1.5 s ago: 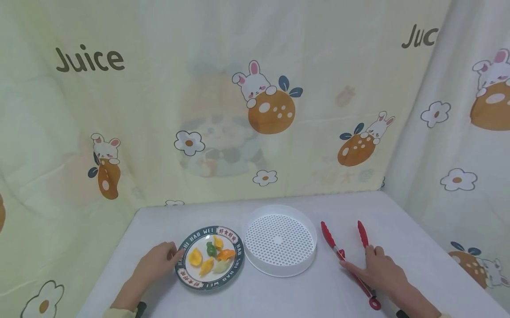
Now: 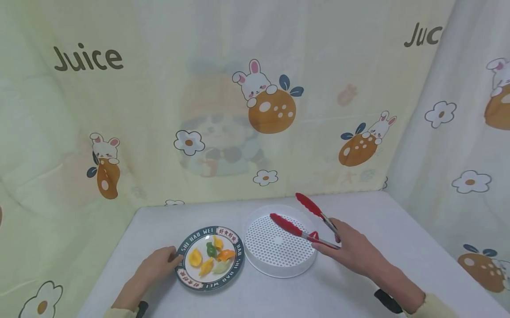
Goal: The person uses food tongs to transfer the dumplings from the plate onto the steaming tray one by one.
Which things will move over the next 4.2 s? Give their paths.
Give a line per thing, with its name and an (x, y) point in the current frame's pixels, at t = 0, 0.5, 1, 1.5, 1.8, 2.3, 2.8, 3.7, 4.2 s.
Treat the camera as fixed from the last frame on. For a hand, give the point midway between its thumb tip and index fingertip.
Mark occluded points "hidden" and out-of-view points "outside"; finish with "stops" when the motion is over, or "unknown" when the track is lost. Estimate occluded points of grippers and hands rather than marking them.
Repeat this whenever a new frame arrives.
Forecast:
red-tipped metal tongs: (320, 230) (277, 239) (260, 245) (253, 244) (251, 245) (249, 245) (247, 246) (250, 244) (254, 243)
orange dumpling: (226, 255) (226, 255) (226, 255) (226, 255) (226, 255) (223, 248) (221, 245) (221, 242) (224, 240)
right hand: (327, 232) (288, 240) (271, 246) (265, 246) (265, 248) (262, 248) (261, 251) (263, 250) (267, 248)

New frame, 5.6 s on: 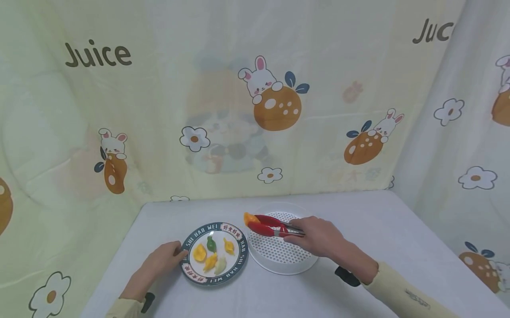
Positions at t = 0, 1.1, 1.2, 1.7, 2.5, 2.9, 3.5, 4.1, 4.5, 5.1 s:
red-tipped metal tongs: (283, 230) (298, 237) (298, 237) (295, 223) (250, 239) (248, 244) (248, 246) (252, 239) (263, 234) (289, 224)
orange dumpling: (250, 218) (271, 230) stops
yellow dumpling: (229, 246) (229, 246) (229, 246) (229, 246) (229, 246) (229, 246) (229, 241) (230, 232) (238, 224) (265, 211)
right hand: (294, 233) (310, 240) (310, 240) (304, 228) (263, 241) (262, 248) (263, 250) (264, 243) (274, 238) (299, 228)

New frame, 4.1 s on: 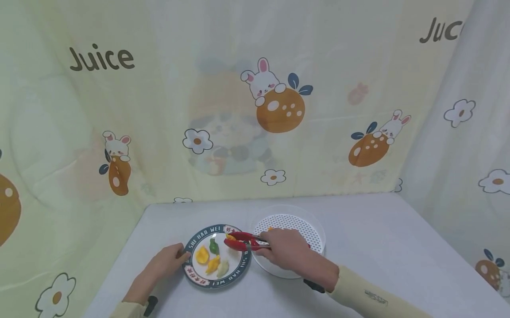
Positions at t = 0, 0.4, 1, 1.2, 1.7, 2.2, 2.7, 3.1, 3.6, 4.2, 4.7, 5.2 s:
red-tipped metal tongs: (255, 242) (266, 237) (292, 227) (303, 228) (306, 231) (308, 225) (294, 219) (272, 226) (252, 240) (237, 244) stops
yellow dumpling: (231, 238) (240, 228) (267, 215) (279, 217) (283, 222) (283, 226) stops
right hand: (267, 247) (277, 241) (303, 231) (313, 233) (317, 235) (319, 231) (305, 223) (282, 229) (262, 242) (251, 249) stops

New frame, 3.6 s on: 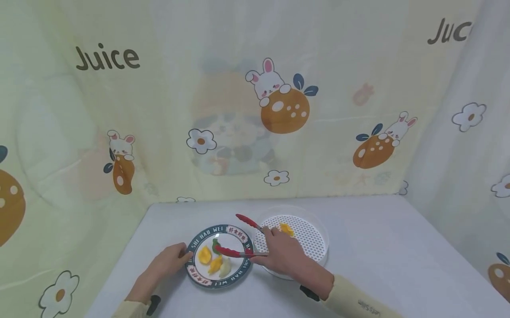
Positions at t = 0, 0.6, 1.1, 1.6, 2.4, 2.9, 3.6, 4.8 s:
red-tipped metal tongs: (255, 241) (240, 245) (241, 246) (241, 246) (249, 244) (270, 241) (314, 243) (320, 245)
green dumpling: (216, 245) (216, 245) (218, 239) (218, 238) (225, 235) (245, 228) (288, 231) (293, 237)
right hand: (265, 243) (253, 250) (254, 251) (255, 251) (262, 249) (282, 246) (324, 248) (331, 250)

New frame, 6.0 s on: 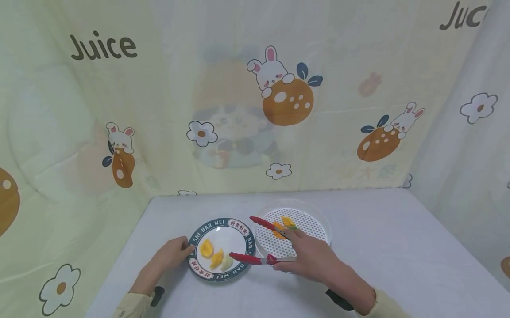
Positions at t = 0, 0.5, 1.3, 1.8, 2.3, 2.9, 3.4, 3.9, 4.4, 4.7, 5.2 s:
red-tipped metal tongs: (273, 246) (255, 258) (255, 263) (255, 262) (258, 258) (265, 250) (284, 236) (292, 239) (291, 243) (292, 243) (298, 232)
pale white dumpling: (227, 262) (227, 262) (228, 258) (229, 257) (232, 253) (238, 244) (258, 227) (268, 232) (268, 237) stops
right hand: (286, 248) (267, 260) (266, 264) (266, 264) (269, 262) (276, 255) (295, 240) (304, 244) (303, 246) (304, 246) (308, 236)

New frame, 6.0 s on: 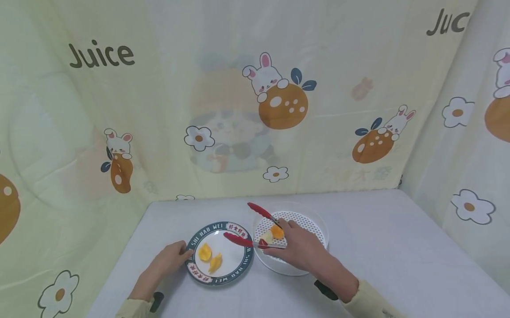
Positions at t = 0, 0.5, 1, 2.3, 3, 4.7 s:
red-tipped metal tongs: (269, 233) (248, 256) (244, 267) (245, 266) (268, 249) (308, 244)
yellow dumpling: (215, 262) (215, 262) (215, 262) (217, 259) (239, 239) (281, 238)
right hand: (280, 235) (260, 257) (254, 267) (255, 270) (279, 252) (317, 246)

